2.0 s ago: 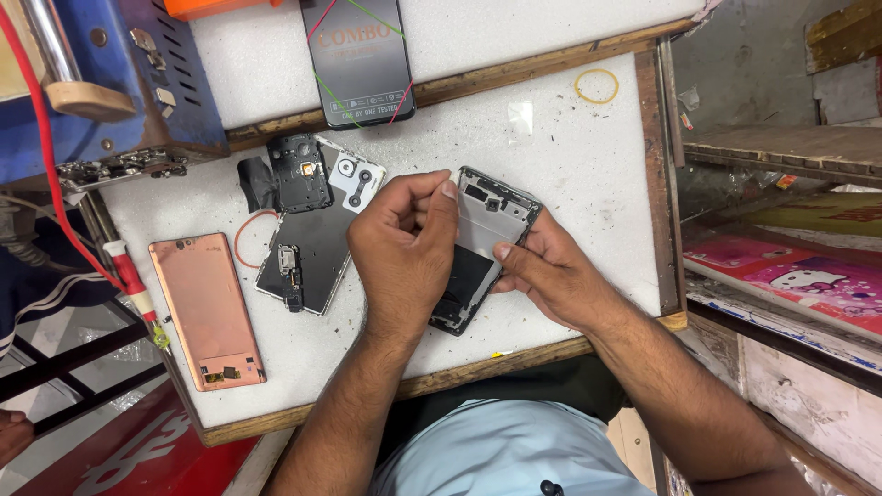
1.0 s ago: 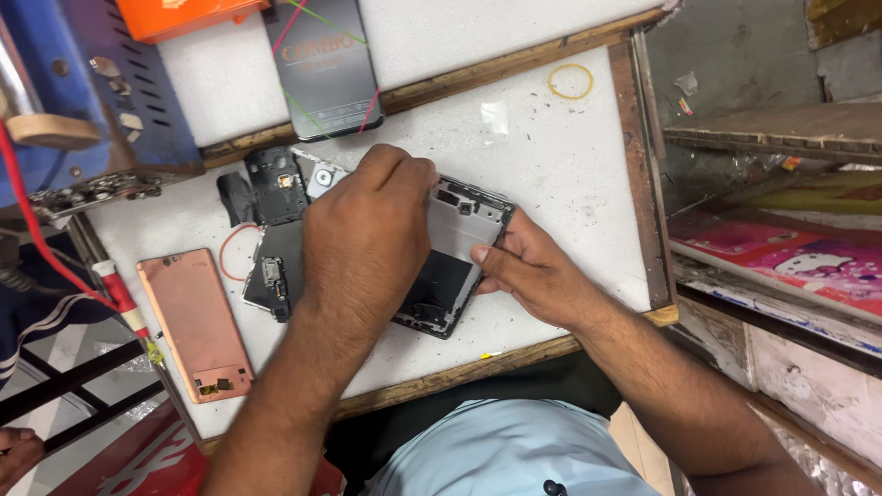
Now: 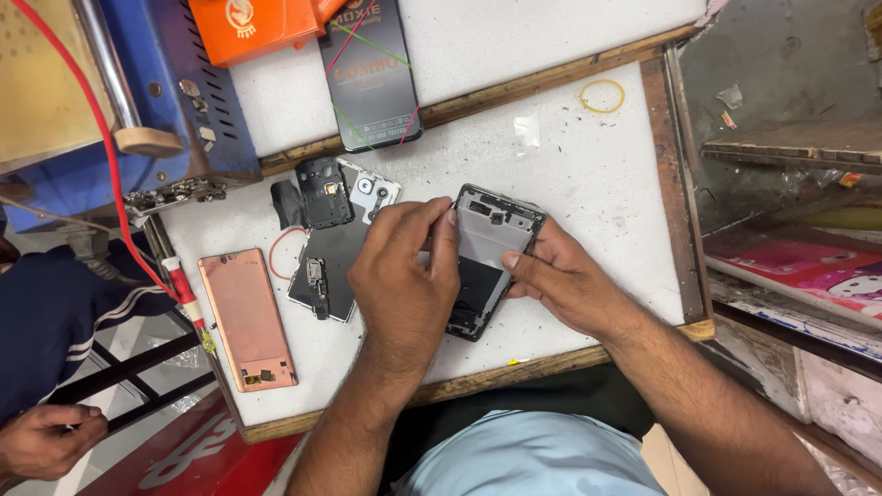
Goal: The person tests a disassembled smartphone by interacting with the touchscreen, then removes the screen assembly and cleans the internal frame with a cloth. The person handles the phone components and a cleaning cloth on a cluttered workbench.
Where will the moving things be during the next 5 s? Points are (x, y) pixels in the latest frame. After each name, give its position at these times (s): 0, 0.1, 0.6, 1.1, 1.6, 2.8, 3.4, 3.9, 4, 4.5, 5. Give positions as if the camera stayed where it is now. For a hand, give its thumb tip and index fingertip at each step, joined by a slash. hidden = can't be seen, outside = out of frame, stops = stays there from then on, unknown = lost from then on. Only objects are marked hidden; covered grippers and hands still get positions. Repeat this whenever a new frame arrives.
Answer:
grey and black phone frame: (487, 262) (486, 264) (488, 263) (484, 261) (487, 264) (491, 261) (485, 207) (484, 205) (486, 205) (482, 253) (479, 260)
left hand: (449, 216)/(445, 200) (449, 218)/(445, 203) (455, 210)/(451, 194) (447, 215)/(444, 202) (464, 207)/(458, 193) (489, 209)/(485, 202) (536, 226)/(531, 216) (537, 224)/(534, 213) (540, 224)/(537, 214) (537, 224)/(534, 213) (536, 230)/(535, 221)

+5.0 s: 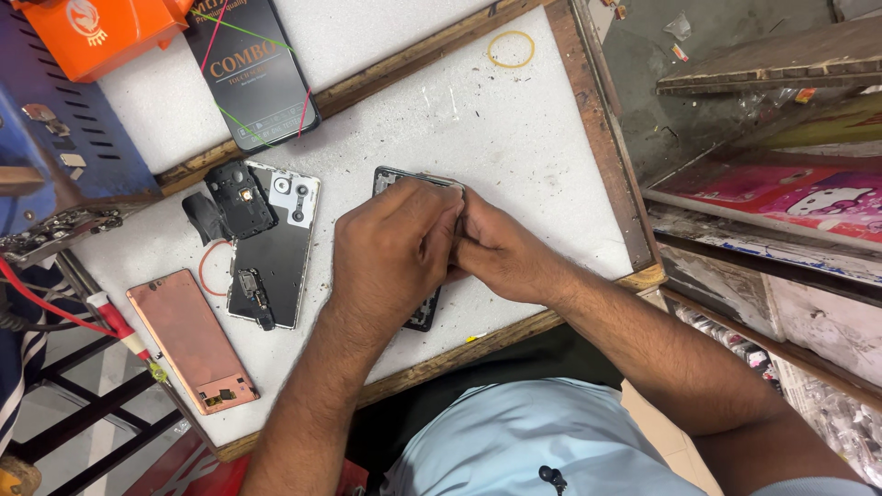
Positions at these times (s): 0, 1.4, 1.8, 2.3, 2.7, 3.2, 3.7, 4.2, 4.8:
grey and black phone frame: (413, 245) (447, 325) (465, 285) (469, 278) (468, 281) (470, 284) (466, 284) (464, 284) (448, 287)
left hand: (454, 208)/(450, 198) (385, 329)/(381, 312) (370, 312)/(364, 290) (361, 278)/(352, 266) (368, 278)/(361, 276) (375, 278)/(370, 279) (379, 283)/(377, 281) (403, 279)/(401, 279) (361, 276)/(362, 280)
right hand: (454, 239)/(426, 199) (452, 345)/(388, 265) (512, 299)/(499, 236) (508, 289)/(502, 245) (505, 300)/(498, 266) (507, 303)/(500, 270) (504, 301)/(497, 269) (500, 302)/(491, 266) (492, 308)/(481, 271)

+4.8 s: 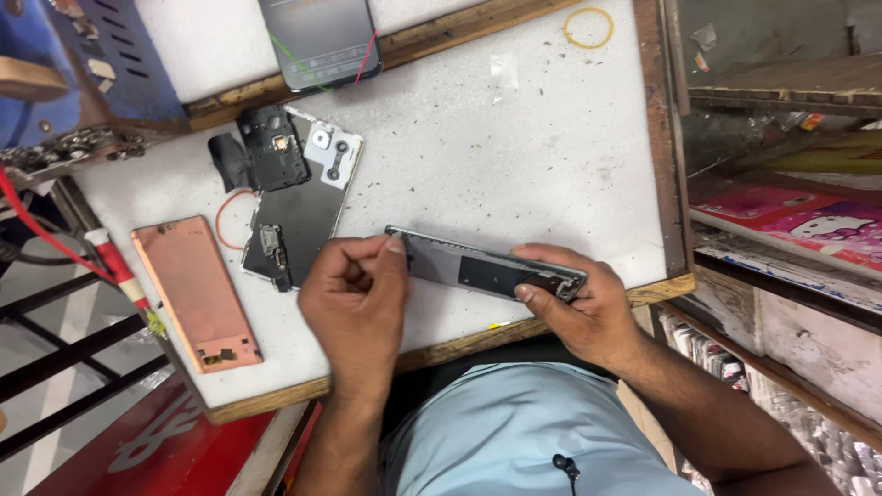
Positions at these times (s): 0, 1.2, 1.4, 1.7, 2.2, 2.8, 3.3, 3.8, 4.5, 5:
left hand: (397, 246)/(399, 249) (352, 235)/(365, 189) (390, 239)/(392, 210) (398, 234)/(403, 221) (375, 260)/(354, 225) (395, 248)/(380, 234) (421, 256)/(405, 240) (376, 238)/(377, 216) (471, 258)/(471, 237) (467, 265)/(482, 241)
right hand: (527, 296)/(520, 256) (527, 281)/(519, 242) (529, 279)/(524, 239) (525, 280)/(517, 239) (527, 279)/(524, 241) (530, 287)/(526, 252) (528, 288)/(524, 251) (530, 287)/(528, 249) (528, 283)/(522, 242) (521, 285)/(512, 244)

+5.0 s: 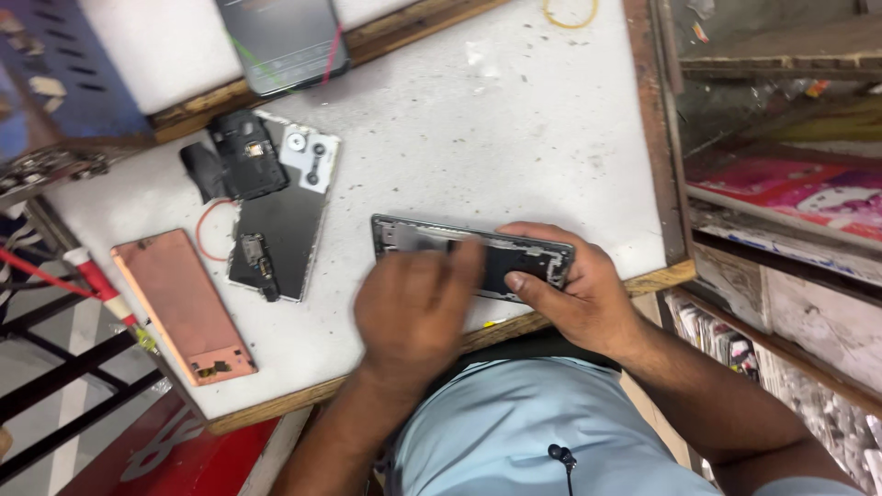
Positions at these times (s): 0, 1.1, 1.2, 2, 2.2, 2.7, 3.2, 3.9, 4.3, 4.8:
grey and black phone frame: (480, 260) (477, 265) (482, 267) (484, 271) (483, 275) (472, 261) (461, 269) (557, 365) (506, 260) (464, 269)
left hand: (452, 263)/(466, 238) (443, 290)/(440, 277) (479, 295)/(473, 289) (385, 277)/(375, 261) (402, 273)/(390, 256) (484, 267)/(479, 246) (428, 236)/(419, 204) (288, 318)/(278, 299) (392, 328)/(399, 319) (440, 278)/(439, 259)
right hand: (513, 280)/(502, 237) (521, 289)/(510, 247) (523, 290)/(512, 248) (528, 291)/(519, 256) (529, 294)/(518, 258) (519, 291)/(504, 251) (513, 288)/(496, 243) (633, 376)/(612, 330) (567, 281)/(558, 226) (502, 275)/(481, 234)

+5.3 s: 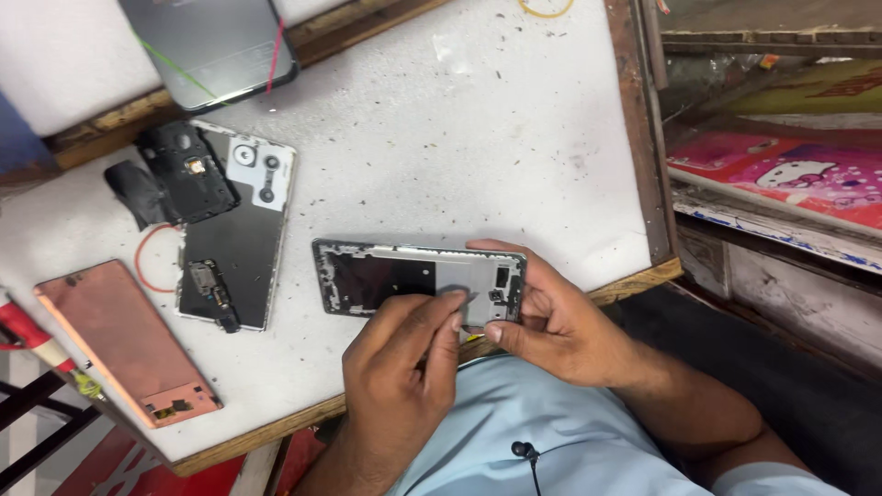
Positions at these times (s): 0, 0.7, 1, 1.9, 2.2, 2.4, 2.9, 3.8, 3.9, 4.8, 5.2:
left hand: (455, 315)/(458, 292) (490, 287)/(498, 264) (491, 279)/(492, 259) (484, 300)/(494, 277) (482, 315)/(497, 292) (482, 322)/(496, 303) (482, 311)/(493, 291) (480, 330)/(492, 313) (480, 334)/(490, 320) stops
right hand: (493, 329)/(474, 250) (491, 326)/(463, 258) (490, 322)/(466, 256) (495, 324)/(469, 256) (514, 296)/(468, 250) (519, 273)/(463, 247) (522, 263)/(470, 270) (518, 267)/(466, 258) (517, 265)/(467, 256) (521, 258)/(477, 263) (522, 263)/(480, 268)

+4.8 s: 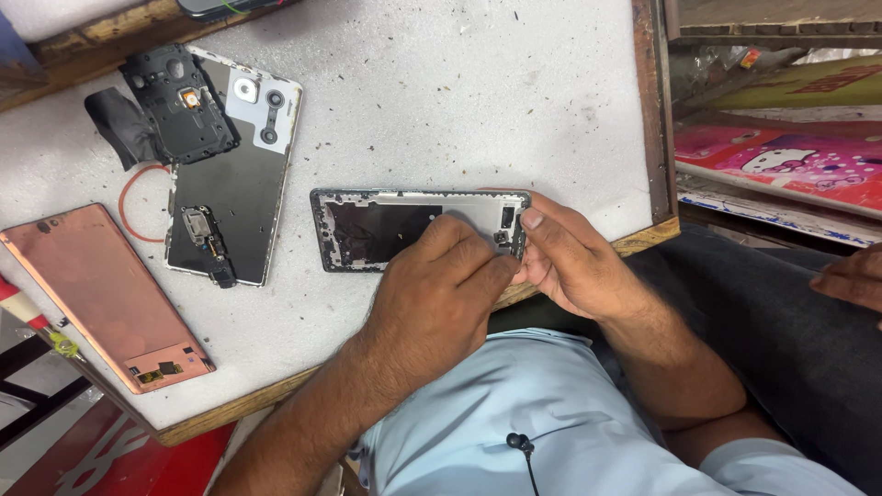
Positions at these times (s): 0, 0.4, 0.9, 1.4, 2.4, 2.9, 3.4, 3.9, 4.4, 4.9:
grey and black phone frame: (416, 230) (418, 231) (417, 231) (418, 229) (415, 233) (414, 229) (413, 227) (416, 229) (406, 283) (351, 309)
left hand: (493, 282)/(510, 262) (491, 286)/(507, 269) (497, 290)/(499, 278) (499, 285)/(501, 273) (504, 280)/(508, 264) (503, 280)/(511, 257) (485, 284)/(502, 256) (468, 285)/(489, 274) (409, 313)/(412, 287) (388, 329)/(308, 254)
right hand: (534, 209)/(486, 215) (535, 214)/(489, 220) (534, 212)/(487, 208) (542, 217)/(500, 224) (527, 207)/(490, 219) (523, 200)/(481, 208) (526, 202)/(478, 200) (534, 214)/(483, 207) (542, 278)/(483, 243) (518, 312)/(476, 287)

